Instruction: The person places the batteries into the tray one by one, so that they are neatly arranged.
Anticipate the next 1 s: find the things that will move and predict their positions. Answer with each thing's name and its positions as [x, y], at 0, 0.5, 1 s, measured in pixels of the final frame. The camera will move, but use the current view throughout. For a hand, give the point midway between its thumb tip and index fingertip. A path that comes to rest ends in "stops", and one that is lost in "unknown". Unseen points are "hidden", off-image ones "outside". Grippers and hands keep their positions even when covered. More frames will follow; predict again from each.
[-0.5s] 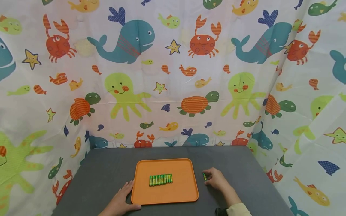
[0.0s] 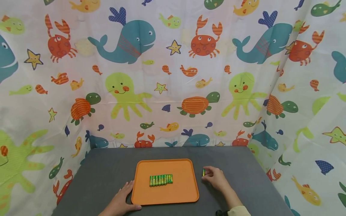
green and gold battery: [204, 173] [183, 171] [174, 178]
right hand: [203, 172] [183, 171] [175, 177]

